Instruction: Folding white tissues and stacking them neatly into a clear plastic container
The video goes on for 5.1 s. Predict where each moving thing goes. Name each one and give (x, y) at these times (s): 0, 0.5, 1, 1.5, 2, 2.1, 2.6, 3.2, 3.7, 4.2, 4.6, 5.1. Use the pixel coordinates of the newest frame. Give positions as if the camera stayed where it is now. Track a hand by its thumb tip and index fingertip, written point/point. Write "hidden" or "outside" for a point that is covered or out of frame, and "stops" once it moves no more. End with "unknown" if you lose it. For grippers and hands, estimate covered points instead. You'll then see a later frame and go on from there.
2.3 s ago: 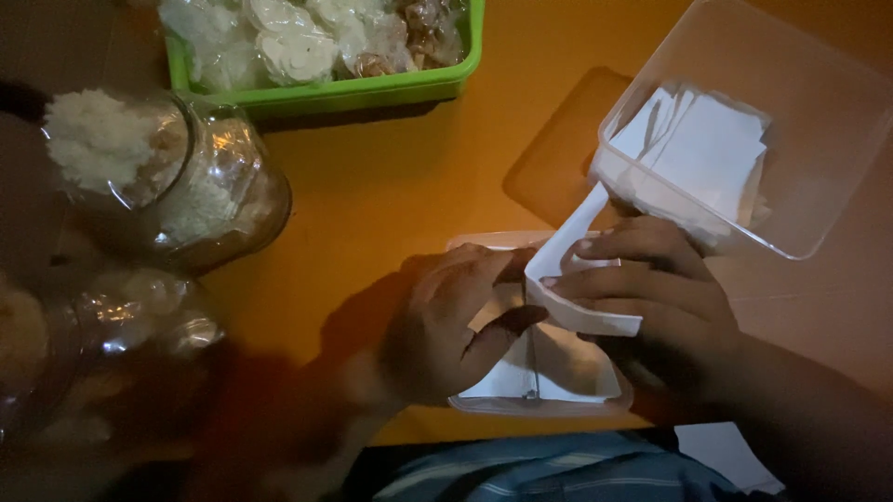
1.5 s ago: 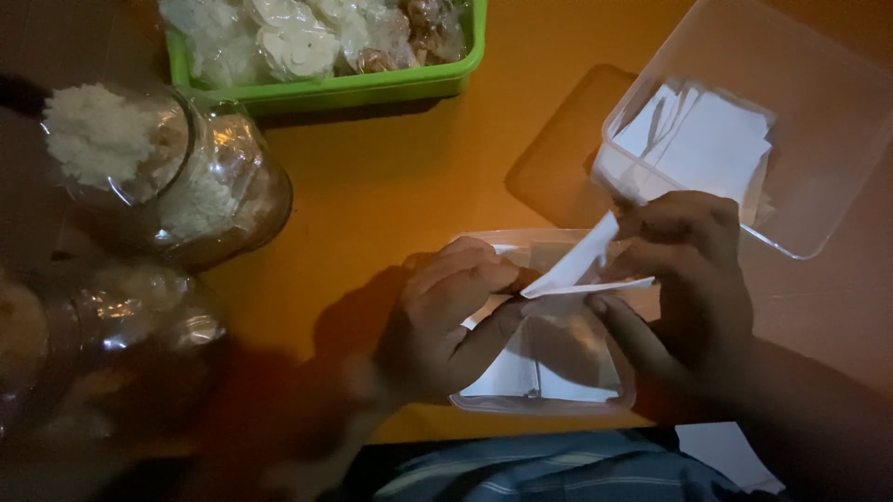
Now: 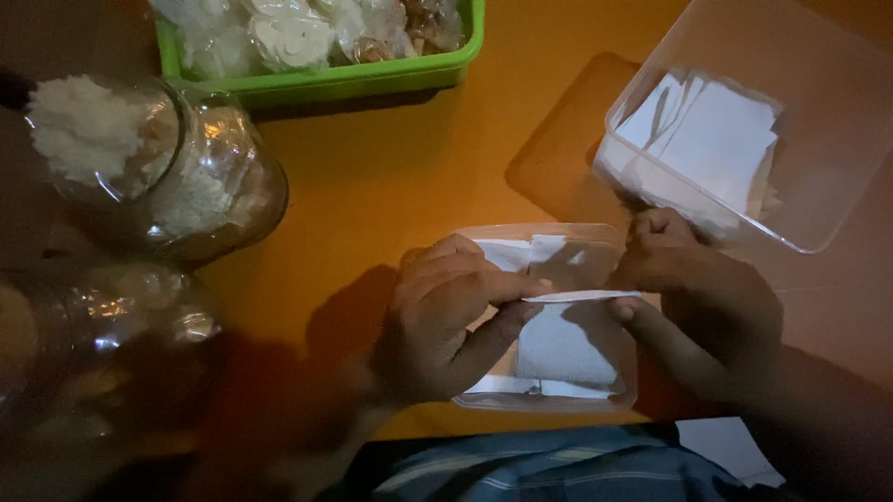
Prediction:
white tissue: (572, 318) (569, 320) (576, 312) (581, 284) (574, 265) (577, 268) (587, 262) (604, 220) (534, 227) (536, 251) (527, 252) (503, 300)
left hand: (534, 306)/(546, 288) (537, 304)/(537, 296) (532, 303)/(536, 295) (528, 293)/(519, 284) (531, 285)/(517, 284) (529, 283)/(517, 277) (529, 286)/(517, 274) (534, 290)/(572, 294) (520, 290)/(536, 278) (510, 289)/(523, 239) (475, 232)/(506, 220) (479, 218)/(473, 202)
right hand: (622, 308)/(609, 303) (607, 323)/(602, 288) (600, 312)/(594, 278) (617, 310)/(616, 234) (605, 279)/(602, 274) (607, 277)/(610, 263) (614, 267)/(623, 270) (626, 248)/(626, 254) (614, 286)/(614, 188) (569, 297)/(569, 271) (562, 311)/(556, 298) (566, 365)/(524, 335)

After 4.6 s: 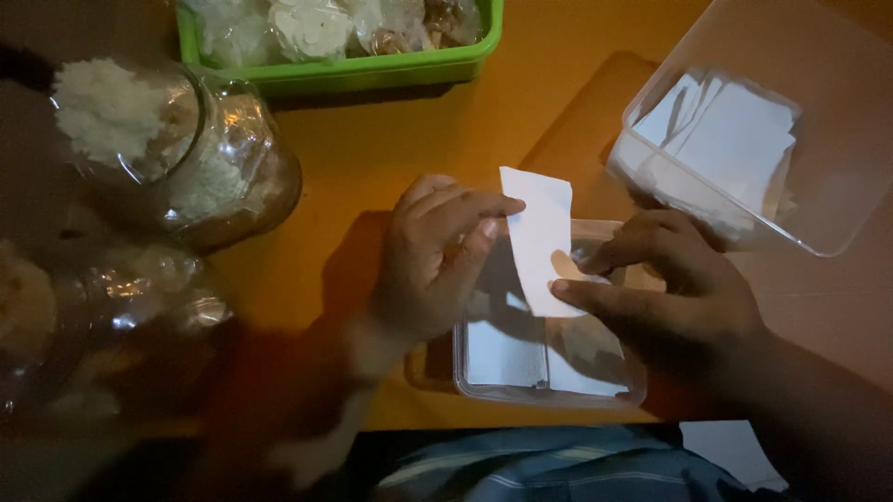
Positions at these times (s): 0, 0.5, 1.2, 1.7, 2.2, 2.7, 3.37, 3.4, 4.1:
white tissue: (541, 243) (514, 291) (525, 261) (547, 247) (509, 290) (503, 300) (496, 306) stops
left hand: (490, 221)/(520, 210) (493, 209)/(487, 193) (458, 242)/(473, 205) (469, 239)/(484, 207) (480, 234)/(484, 219) (491, 230)/(487, 222) (494, 235)/(491, 224) (494, 235)/(491, 224) (476, 249)/(487, 198)
right hand: (574, 303)/(569, 289) (577, 356)/(536, 325) (589, 333)/(576, 281) (631, 279)/(624, 249) (575, 342)/(544, 316) (552, 365)/(518, 336) (559, 429)/(504, 356) (559, 426)/(507, 350) (565, 402)/(534, 319)

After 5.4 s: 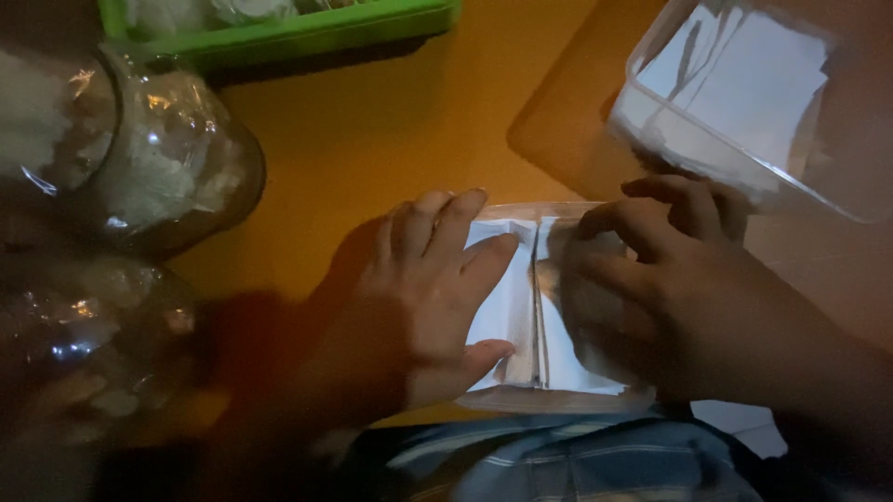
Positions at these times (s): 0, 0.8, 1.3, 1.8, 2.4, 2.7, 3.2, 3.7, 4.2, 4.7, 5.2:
white tissue: (760, 86) (760, 86) (760, 86) (760, 86) (760, 86) (760, 86) (763, 103) (769, 105) (800, 80) outside outside
left hand: (503, 361)/(502, 253) (545, 300)/(547, 194) (543, 223)/(539, 140) outside (761, 125)/(740, 74) (797, 121)/(741, 83) (749, 116)/(735, 89) (749, 110)/(724, 105) (794, 64)/(754, 60) outside outside
right hand: (596, 353)/(566, 262) (572, 333)/(548, 194) (727, 218)/(776, 66) (865, 2)/outside (888, 3)/outside outside outside outside outside outside outside

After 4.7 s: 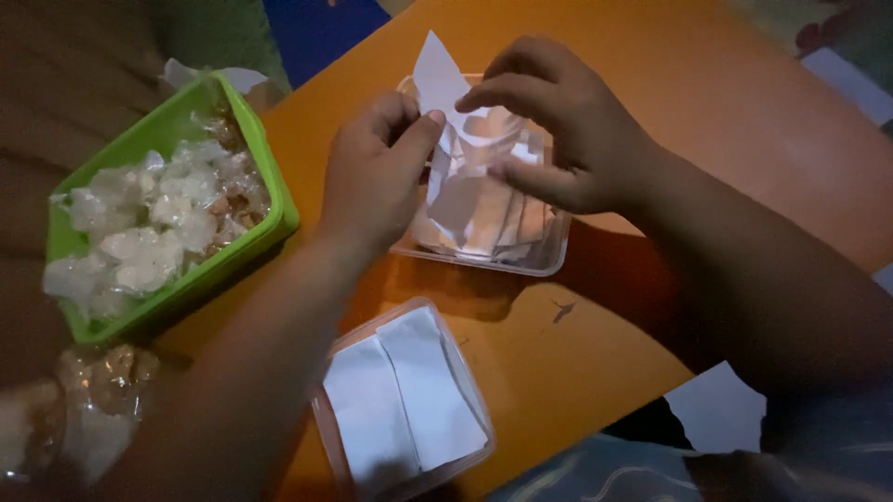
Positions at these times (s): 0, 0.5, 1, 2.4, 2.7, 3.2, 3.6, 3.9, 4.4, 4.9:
white tissue: (453, 139) (457, 239) (385, 370) (348, 381) (352, 363) (345, 360) (353, 417) (354, 431) (347, 424) (351, 422)
left hand: (437, 116)/(424, 145) (491, 313)/(435, 222) (300, 419)/(312, 398) (266, 404)/(263, 427) (252, 396)/(266, 403) (266, 402)/(269, 388) (301, 400)/(305, 399) (311, 407)/(315, 411) (291, 408)/(303, 409) (303, 418)/(307, 413)
right hand: (488, 165)/(461, 106) (470, 187)/(481, 177) (433, 341)/(415, 291) (384, 360)/(346, 306) (392, 336)/(364, 311) (374, 348)/(369, 358) outside (381, 498)/(354, 492) (364, 477)/(335, 459) outside/(346, 476)

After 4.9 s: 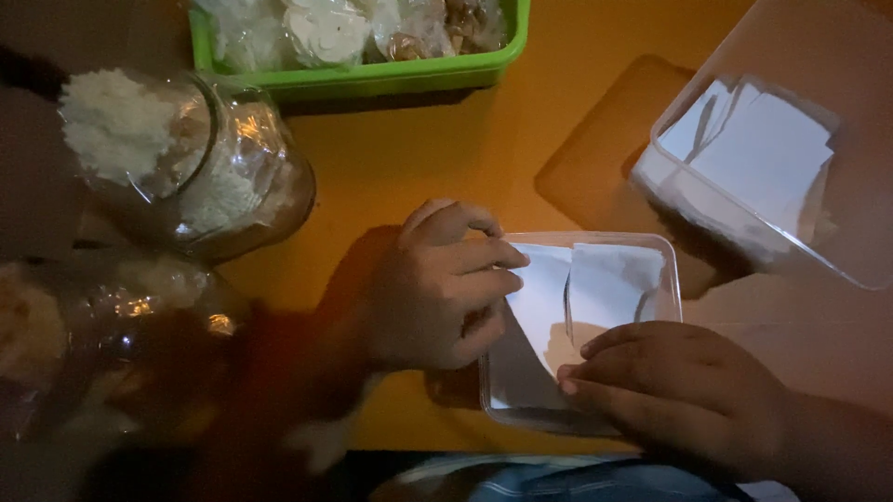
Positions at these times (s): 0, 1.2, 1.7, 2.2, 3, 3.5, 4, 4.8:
white tissue: (536, 323) (528, 324) (535, 389) stops
white tissue: (767, 158) (767, 158) (767, 158) (767, 158) (769, 185) (852, 144) (879, 287) (668, 273)
left hand: (500, 295)/(511, 293) (534, 323)/(501, 296) (537, 338)/(533, 276) (631, 343)/(618, 321) (757, 185)/(739, 169) (837, 125)/(809, 125) (791, 325)/(751, 326) (681, 349)/(623, 260)
right hand: (617, 433)/(567, 383) outside/(552, 399) outside/(562, 387) (821, 187)/(846, 137) (869, 138)/(879, 114) outside outside (680, 271)/(729, 209)

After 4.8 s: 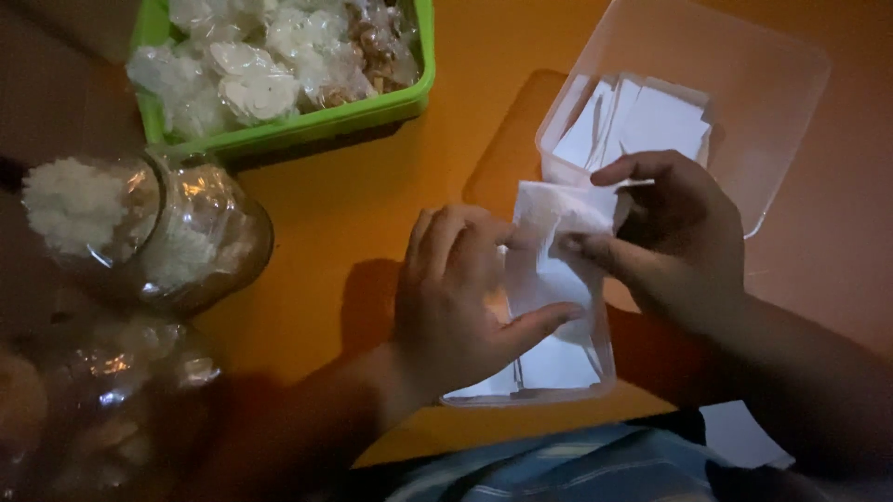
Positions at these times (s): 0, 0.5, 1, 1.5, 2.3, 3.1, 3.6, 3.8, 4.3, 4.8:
white tissue: (558, 248) (546, 263) (532, 263) (565, 253) (549, 233) (563, 235) (566, 236) (556, 233) (531, 229) (547, 236)
left hand: (576, 309)/(519, 243) (508, 252)/(497, 247) (451, 233)/(482, 219) (520, 273)/(511, 251) (502, 247)/(498, 246) (511, 293)/(529, 252) (500, 269)/(542, 247) (513, 264)/(540, 238) (484, 243)/(516, 222) (495, 253)/(524, 239)
right hand: (576, 245)/(601, 187) (614, 270)/(593, 205) (575, 262)/(568, 239) (601, 242)/(603, 210) (578, 248)/(572, 224) (581, 258)/(582, 239) (619, 237)/(609, 210) (621, 240)/(618, 201) (589, 261)/(566, 243) (560, 269)/(561, 257)

